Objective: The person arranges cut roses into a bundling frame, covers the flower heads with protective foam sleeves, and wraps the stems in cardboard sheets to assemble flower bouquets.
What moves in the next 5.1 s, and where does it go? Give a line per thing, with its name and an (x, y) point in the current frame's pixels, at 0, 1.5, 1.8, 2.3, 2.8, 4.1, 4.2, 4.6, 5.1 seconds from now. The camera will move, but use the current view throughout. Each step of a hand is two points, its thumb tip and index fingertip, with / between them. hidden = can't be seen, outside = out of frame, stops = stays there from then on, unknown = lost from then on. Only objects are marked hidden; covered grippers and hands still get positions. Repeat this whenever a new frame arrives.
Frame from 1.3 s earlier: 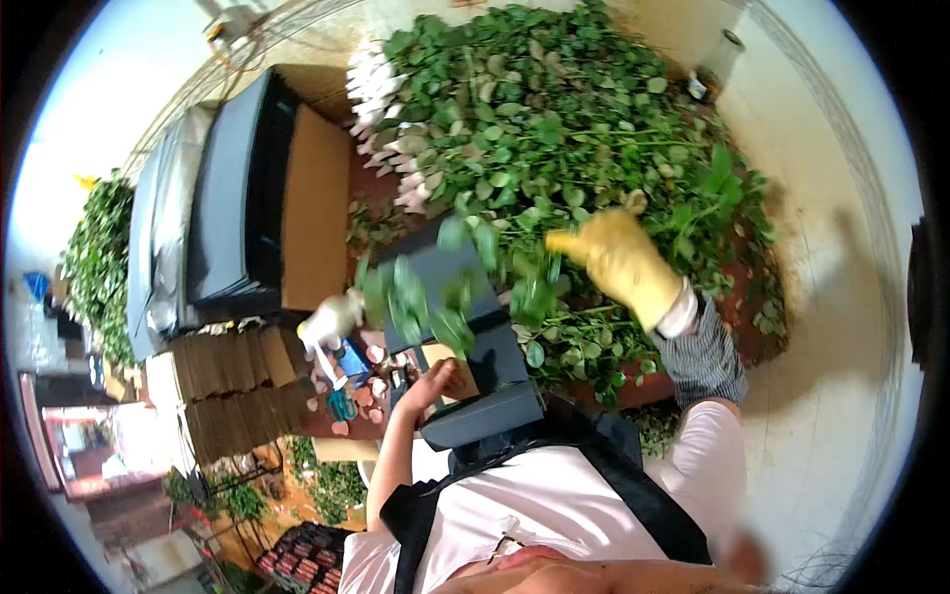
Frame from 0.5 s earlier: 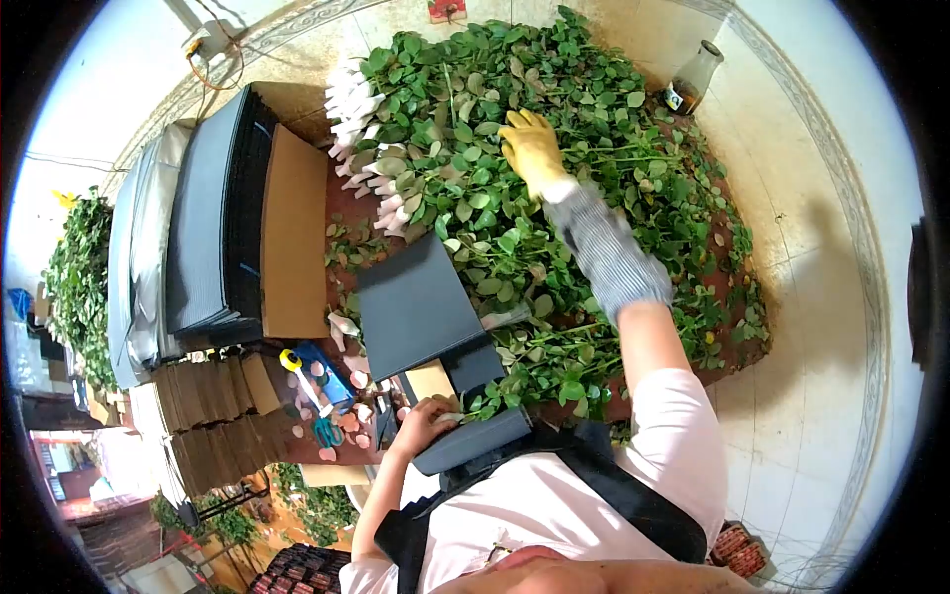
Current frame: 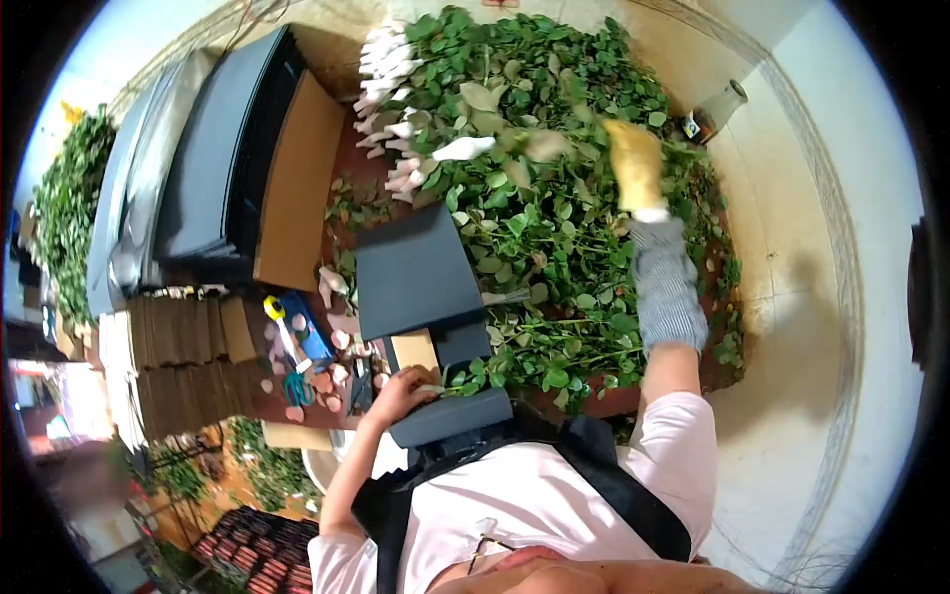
long-stemmed pink rose: (579, 144) (521, 364) (521, 364) (521, 364) (521, 364) (521, 364) (521, 364) hidden hidden
long-stemmed pink rose: hidden (545, 140) (544, 185) hidden hidden hidden hidden hidden hidden
bunch of leafy roses: hidden hidden hidden (539, 156) (570, 139) hidden hidden hidden hidden
long-stemmed pink rose: hidden hidden hidden hidden hidden (572, 245) (591, 228) (519, 340) (530, 352)
left hand: (433, 396)/(430, 382) (423, 386)/(421, 367) (421, 388)/(426, 370) stops
right hand: (613, 135)/(602, 125) (548, 137)/(546, 130) (549, 205)/(556, 195) (543, 165)/(543, 153) (612, 140)/(607, 130) (584, 255)/(582, 251) (608, 239)/(603, 227) (541, 334)/(526, 330) (537, 359)/(533, 347)

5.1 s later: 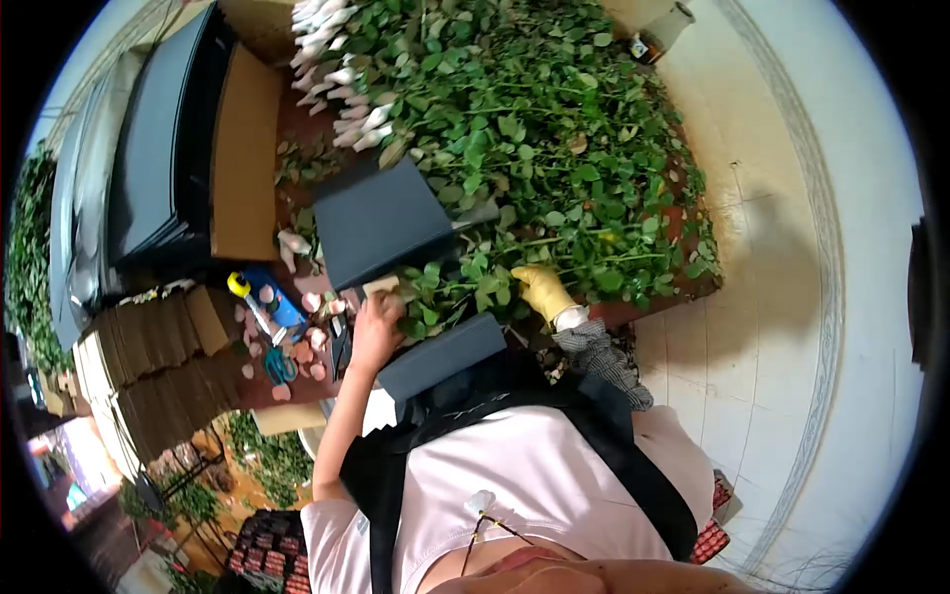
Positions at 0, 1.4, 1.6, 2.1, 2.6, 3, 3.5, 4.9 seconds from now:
long-stemmed pink rose: hidden (578, 131) (563, 158) (509, 260) (506, 263) (493, 264) (493, 264) hidden
long-stemmed pink rose: hidden hidden hidden hidden hidden (520, 137) (505, 145) (417, 281)
left hand: (396, 333)/(402, 311) (394, 330)/(388, 295) (395, 331)/(385, 297) (398, 329)/(389, 302) (396, 330)/(388, 299) (394, 332)/(381, 289) (396, 333)/(386, 296) (360, 342)/(365, 336)
right hand: (517, 283)/(510, 272) (644, 151)/(627, 118) (640, 178)/(615, 148) (530, 261)/(518, 255) (524, 268)/(514, 258) (534, 140)/(538, 114) (596, 176)/(595, 160) (368, 353)/(331, 341)

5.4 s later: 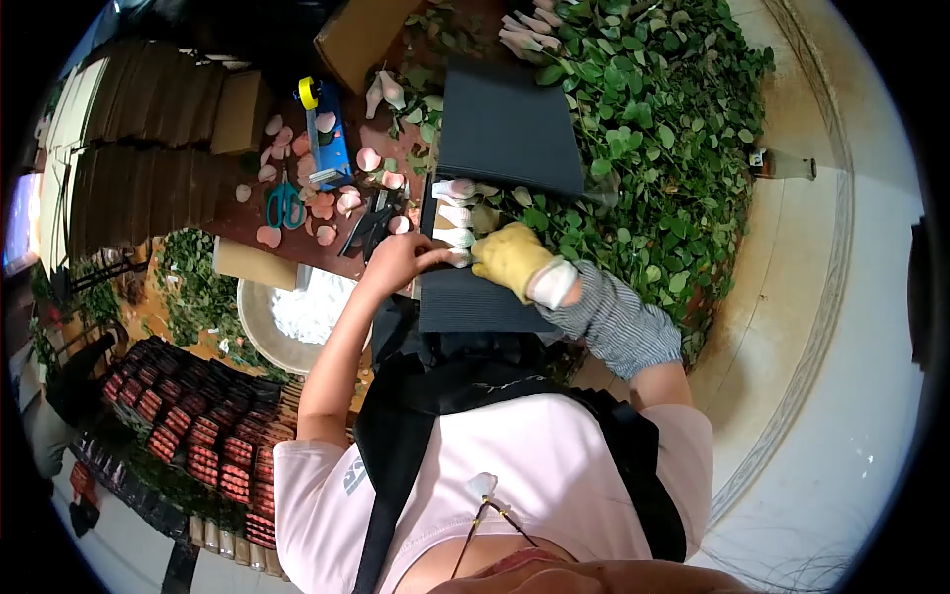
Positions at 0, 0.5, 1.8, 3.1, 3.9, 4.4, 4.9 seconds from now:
white foam net sleeves: (453, 230) (403, 222) (427, 208) (383, 200) (295, 307) hidden hidden
left hand: (443, 250)/(433, 252) (401, 227)/(396, 237) (422, 203)/(423, 204) (368, 196)/(367, 197) (298, 305)/(276, 303) (432, 226)/(430, 222) (428, 231)/(430, 226)
right hand: (478, 270)/(484, 259) (477, 258)/(478, 246) (489, 226)/(493, 221) (494, 209)/(504, 205) (512, 225)/(509, 207) (469, 240)/(476, 235) (464, 245)/(453, 218)

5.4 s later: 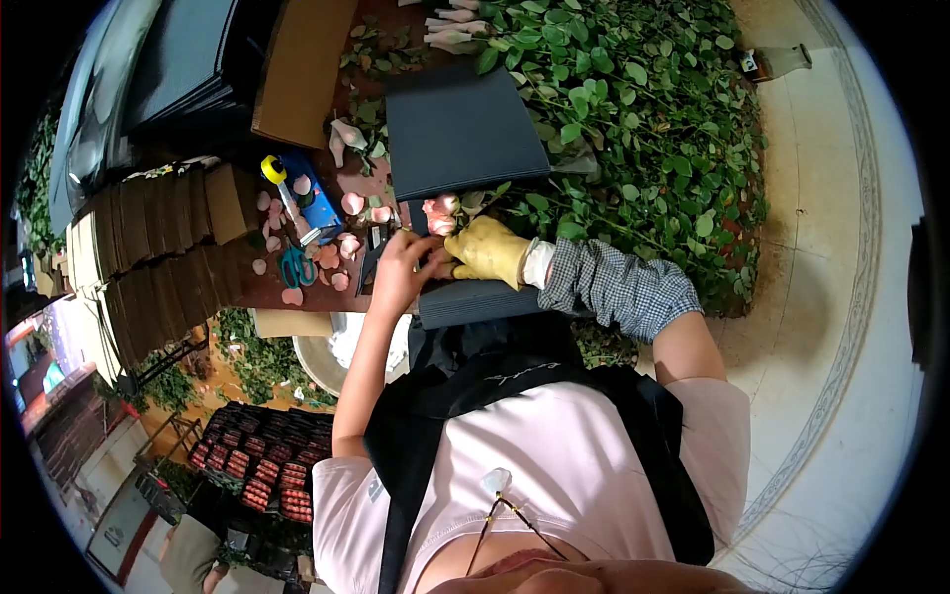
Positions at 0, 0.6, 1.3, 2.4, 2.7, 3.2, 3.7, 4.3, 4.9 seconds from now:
black corrugated wrapping sheet: (469, 174) (469, 174) (469, 174) (469, 174) (446, 183) (482, 236) (486, 253) (493, 259) (480, 270)
small brown cardboard piece: (229, 202) (229, 202) (229, 202) (229, 202) (229, 202) (229, 202) (229, 202) (213, 207) (456, 230)
left hand: (438, 257)/(432, 242) (446, 273)/(441, 253) (444, 226)/(423, 212) (481, 254)/(464, 244) (483, 250)/(472, 243) (492, 255)/(483, 232) (401, 347)/(405, 329) (230, 217)/(199, 221) (452, 237)/(433, 241)
right hand: (454, 273)/(463, 252) (471, 227)/(468, 208) (465, 233)/(462, 219) (451, 219)/(434, 207) (481, 171)/(473, 126) (519, 199)/(485, 186) (476, 260)/(450, 223) (476, 258)/(453, 220) (475, 237)/(475, 211)

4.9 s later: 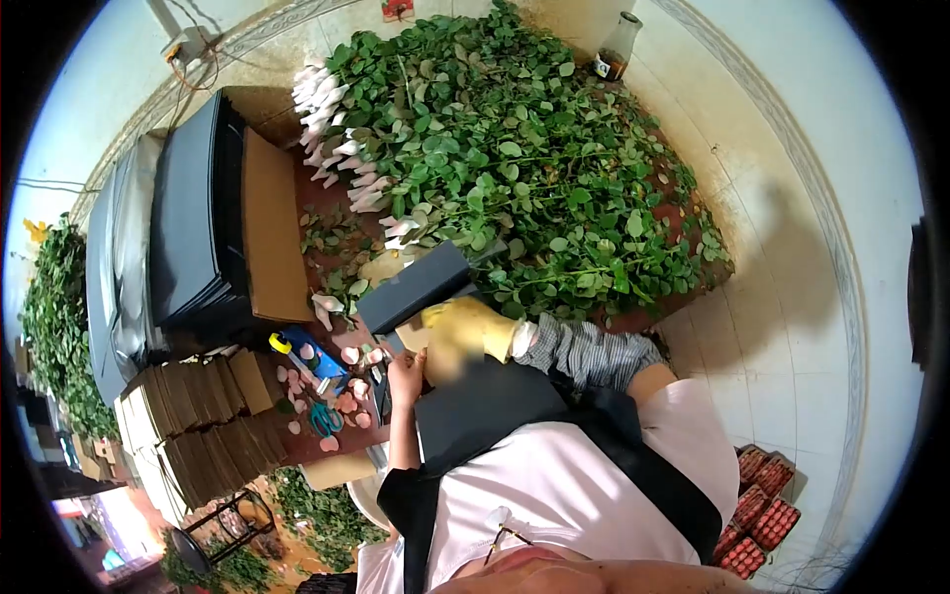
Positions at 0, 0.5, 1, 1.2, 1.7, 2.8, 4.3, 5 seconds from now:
black corrugated wrapping sheet: (460, 364) (439, 342) (448, 326) stops
long-stemmed pink rose: hidden hidden hidden hidden (498, 145) (495, 213) hidden hidden
bunch of leafy roses: hidden hidden hidden hidden hidden hidden (450, 105) (482, 202)
left hand: (427, 347)/(417, 358) (496, 407)/(484, 384) (456, 364)/(443, 365) stops
right hand: (442, 339)/(434, 320) (441, 361)/(410, 334) (452, 339)/(430, 335) (496, 226)/(491, 218) (502, 153)/(498, 149) (507, 220)/(501, 210) (461, 89)/(451, 71) (481, 196)/(483, 198)

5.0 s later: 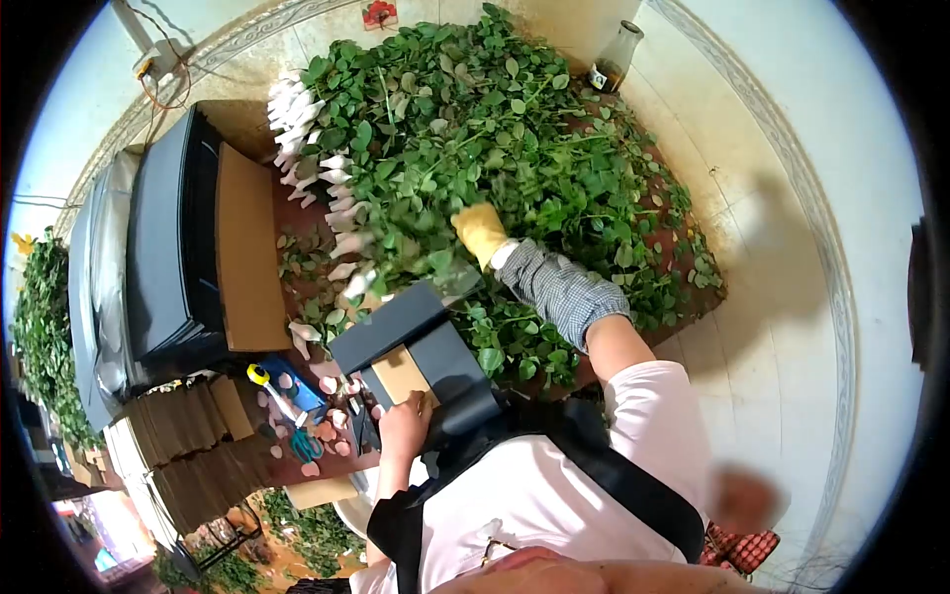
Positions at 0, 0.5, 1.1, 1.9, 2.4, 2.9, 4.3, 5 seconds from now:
long-stemmed pink rose: hidden hidden (483, 180) (518, 358) (518, 358) (518, 358) hidden hidden
long-stemmed pink rose: hidden hidden hidden hidden (425, 145) (505, 318) (504, 366) (504, 366)
right hand: (463, 224)/(464, 227) (471, 215)/(470, 209) (518, 162)/(495, 152) (539, 351)/(524, 326) (418, 152)/(417, 150) (533, 297)/(519, 299) (530, 340)/(527, 329) (457, 136)/(448, 121)

